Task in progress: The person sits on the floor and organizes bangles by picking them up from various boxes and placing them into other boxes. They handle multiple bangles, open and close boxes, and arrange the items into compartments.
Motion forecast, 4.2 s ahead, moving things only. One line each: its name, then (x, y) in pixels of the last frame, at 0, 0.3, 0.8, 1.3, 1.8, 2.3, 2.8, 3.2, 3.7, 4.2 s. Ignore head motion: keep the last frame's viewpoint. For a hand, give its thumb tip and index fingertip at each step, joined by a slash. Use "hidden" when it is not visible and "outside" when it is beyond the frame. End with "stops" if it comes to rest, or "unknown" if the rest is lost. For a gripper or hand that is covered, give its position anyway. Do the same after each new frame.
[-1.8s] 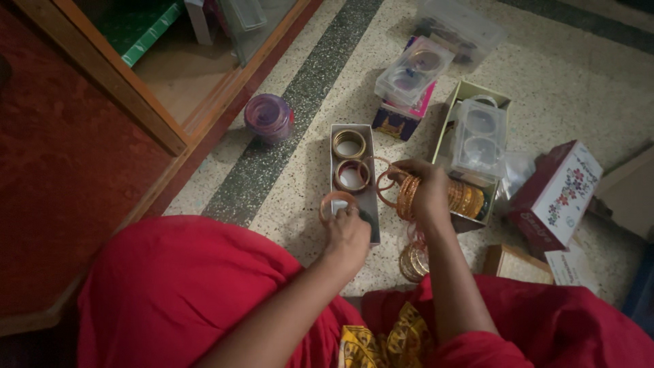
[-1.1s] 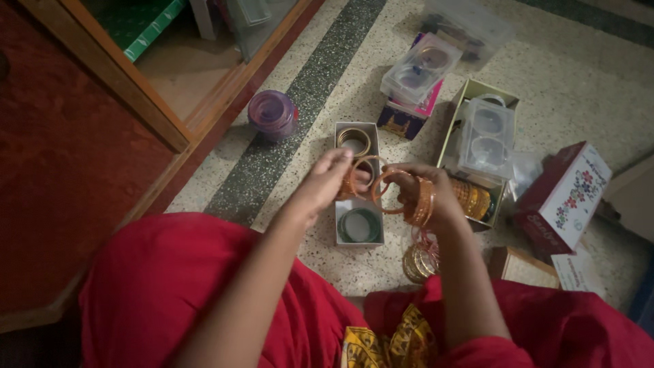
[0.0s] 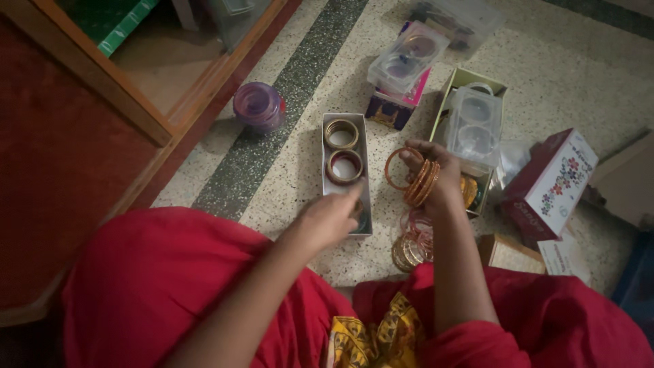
large bunch of orange bangles: (418, 179) (416, 179) (417, 178) (415, 178) (410, 182) (382, 176) (361, 166) (358, 163) stops
left hand: (346, 221)/(356, 179) (342, 217)/(359, 179) (357, 233)/(377, 196) (347, 200)/(348, 196) (368, 169)/(359, 163) (398, 183)/(369, 147) (357, 161)/(339, 138) (341, 163)/(346, 143) (339, 165)/(335, 140) (348, 169)/(340, 137)
right hand: (402, 153)/(408, 143) (402, 155)/(408, 146) (400, 154)/(407, 144) (399, 149)/(402, 141) (397, 148)/(390, 140) (385, 166)/(386, 154) (374, 159)/(372, 142) (369, 165)/(368, 139) (365, 163)/(369, 153) (366, 158)/(372, 154)

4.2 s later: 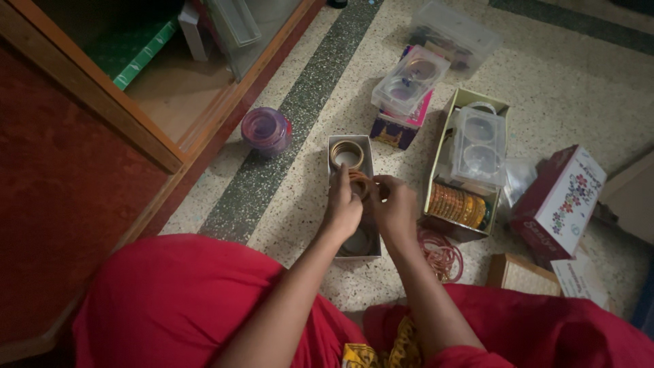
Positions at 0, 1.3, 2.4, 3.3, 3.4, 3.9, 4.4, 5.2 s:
large bunch of orange bangles: (359, 187) (356, 209) (365, 216) stops
bunch of thin pink-red bangles: (439, 257) (439, 257) (430, 260) (434, 259) (427, 249) (354, 149) (357, 154) (353, 184)
few thin pink-red bangles: hidden hidden hidden (458, 199) (461, 192) (425, 194) (414, 196) (383, 172)
left hand: (353, 194)/(344, 163) (354, 199)/(358, 180) (404, 254)/(414, 244) (441, 256)/(439, 242) (419, 246)/(425, 217) (349, 163)/(344, 128) (360, 170)/(367, 143) (334, 155)/(335, 144)
right hand: (370, 183)/(376, 179) (438, 225)/(443, 219) (434, 262)/(444, 259) (469, 220)/(469, 218) (471, 207)/(465, 204) (423, 203)/(416, 205) (407, 206)/(406, 211) (374, 193)/(373, 185)

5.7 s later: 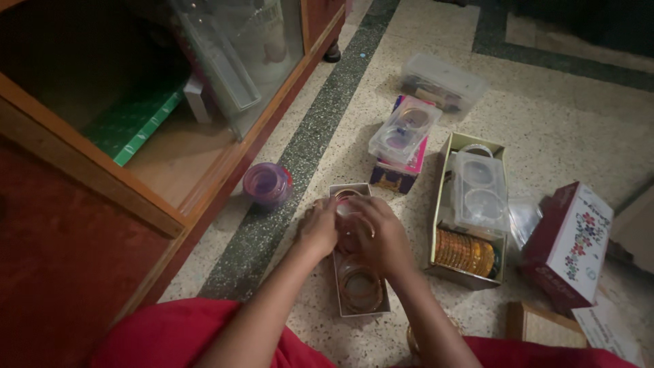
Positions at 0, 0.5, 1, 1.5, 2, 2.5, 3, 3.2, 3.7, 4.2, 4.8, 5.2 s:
narrow white bangle box: (359, 251) (359, 251) (359, 251) (359, 251) (359, 251) (359, 251) (338, 251) (329, 262) hidden hidden hidden hidden
floral Saniya box lid: (571, 244) (571, 244) (571, 244) (571, 244) (554, 236) (591, 216) (370, 231) (354, 235) (351, 235) (352, 240) (349, 241) (347, 228)
left hand: (330, 228)/(333, 199) (335, 232)/(332, 194) (334, 229)/(328, 190) (333, 223)/(328, 186) (338, 223)/(324, 194) (340, 222)/(331, 195) (332, 194)/(329, 196) (332, 189)/(330, 195) (345, 215)/(334, 218) (363, 227)/(355, 196) (352, 206)/(332, 168) (344, 253)/(339, 222)
right hand: (346, 221)/(345, 197) (594, 216)/(634, 57) outside (625, 218)/(589, 54) (546, 233)/(577, 226) (555, 235)/(571, 241) (358, 278)/(378, 236) (343, 278)/(360, 242) (329, 295)/(344, 250) (327, 307)/(347, 250) (364, 304)/(345, 250) (351, 296)/(341, 242)

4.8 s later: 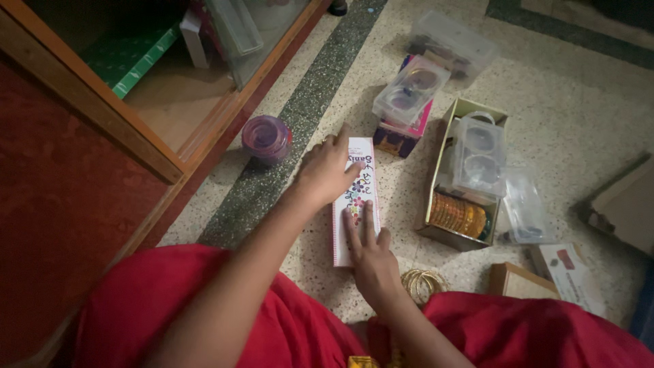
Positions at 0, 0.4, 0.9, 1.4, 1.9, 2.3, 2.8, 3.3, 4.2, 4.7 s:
floral Saniya box lid: (355, 201) (353, 189) (353, 185) (355, 182) (354, 181) (353, 172) (350, 167) (344, 148) (333, 126) (332, 119)
left hand: (360, 166)/(342, 126) (348, 213)/(345, 183) (357, 217)/(339, 179) (370, 213)/(358, 172) (367, 222)/(360, 184) (358, 229)/(363, 199) (356, 216)/(358, 192) (348, 201)/(352, 175) (332, 193)/(332, 175) (342, 212)/(346, 180)
right hand: (364, 263)/(349, 210) (352, 255)/(346, 202) (358, 248)/(379, 195) (356, 247)/(384, 206) (356, 240)/(379, 203) (366, 220)/(374, 198) (358, 225)/(364, 198) (357, 243)/(362, 200) (353, 248)/(354, 210) (351, 252)/(355, 214)

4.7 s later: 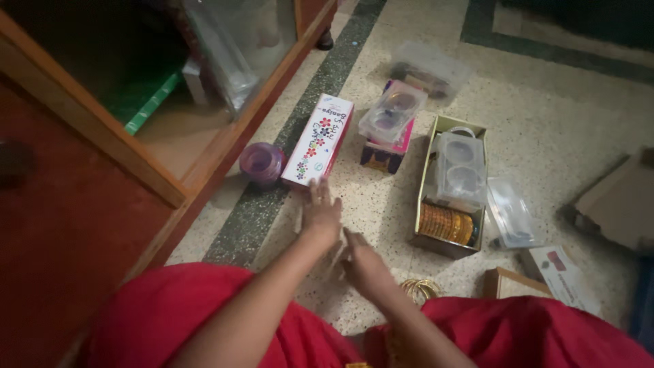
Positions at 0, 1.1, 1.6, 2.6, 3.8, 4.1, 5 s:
floral Saniya box lid: (319, 142) (321, 157) stops
clear plastic bangle case: (461, 170) (465, 160) (538, 203) (530, 230) stops
yellow-green divided box: (452, 187) (452, 187) (452, 187) (381, 231) (379, 260) stops
bunch of gold bangles: (419, 292) (419, 292) (419, 292) (419, 292) (372, 252) (362, 243) (353, 229)
left hand: (335, 227)/(337, 197) (371, 323)/(379, 305) (374, 317)/(379, 305) (349, 234)/(340, 214) (391, 288)/(386, 229) (369, 249)/(364, 217) (369, 244)/(363, 215)
right hand: (344, 261)/(345, 226) (447, 179)/(483, 155) (500, 197)/(546, 194) (379, 265)/(377, 256) (389, 262)/(386, 251) (454, 264)/(442, 227) (533, 244)/(530, 208)

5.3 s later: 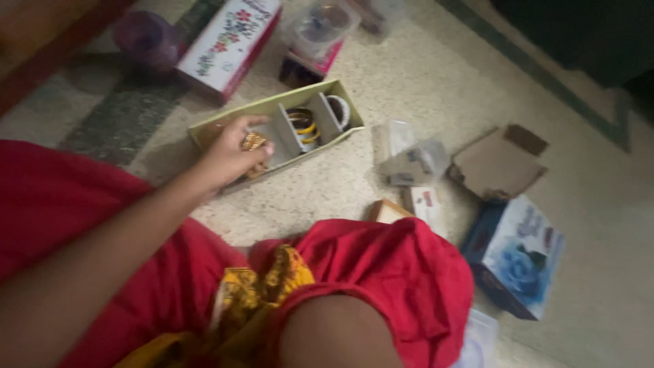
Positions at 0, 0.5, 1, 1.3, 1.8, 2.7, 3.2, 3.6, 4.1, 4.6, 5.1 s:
yellow-green divided box: (278, 131) (278, 131) (303, 125) (314, 145) (312, 150) stops
bunch of gold bangles: (254, 149) (268, 127) (261, 121) (266, 117) (294, 140) (344, 171) (306, 219) (312, 213) (307, 216) stops
dark green bangles: (257, 173) (257, 173) (257, 173) (257, 173) (257, 173) (257, 173) hidden hidden hidden (264, 137) (259, 123)
dark brown bangle: (299, 118) (299, 118) (299, 118) (299, 118) (299, 118) (299, 118) (299, 118) (299, 118) (313, 133) (323, 144) (312, 138)
left hand: (274, 151)/(269, 124) (276, 115)/(279, 103) (268, 107)/(274, 92) (269, 112)/(276, 90) (288, 151)/(302, 110) (247, 162)/(260, 136) (253, 144)/(255, 148) (244, 161)/(251, 154) (251, 173)/(252, 164) (267, 141)/(255, 136) (267, 124)/(256, 91)
right hand: (442, 164)/(450, 130) (353, 145)/(353, 111) (307, 168)/(308, 160) (299, 185)/(301, 184) (295, 137)/(298, 124) (321, 180)/(334, 158) (298, 223)/(314, 207) (298, 221)/(313, 207) (302, 179)/(322, 143) (311, 193)/(321, 182) (315, 181)/(325, 174)

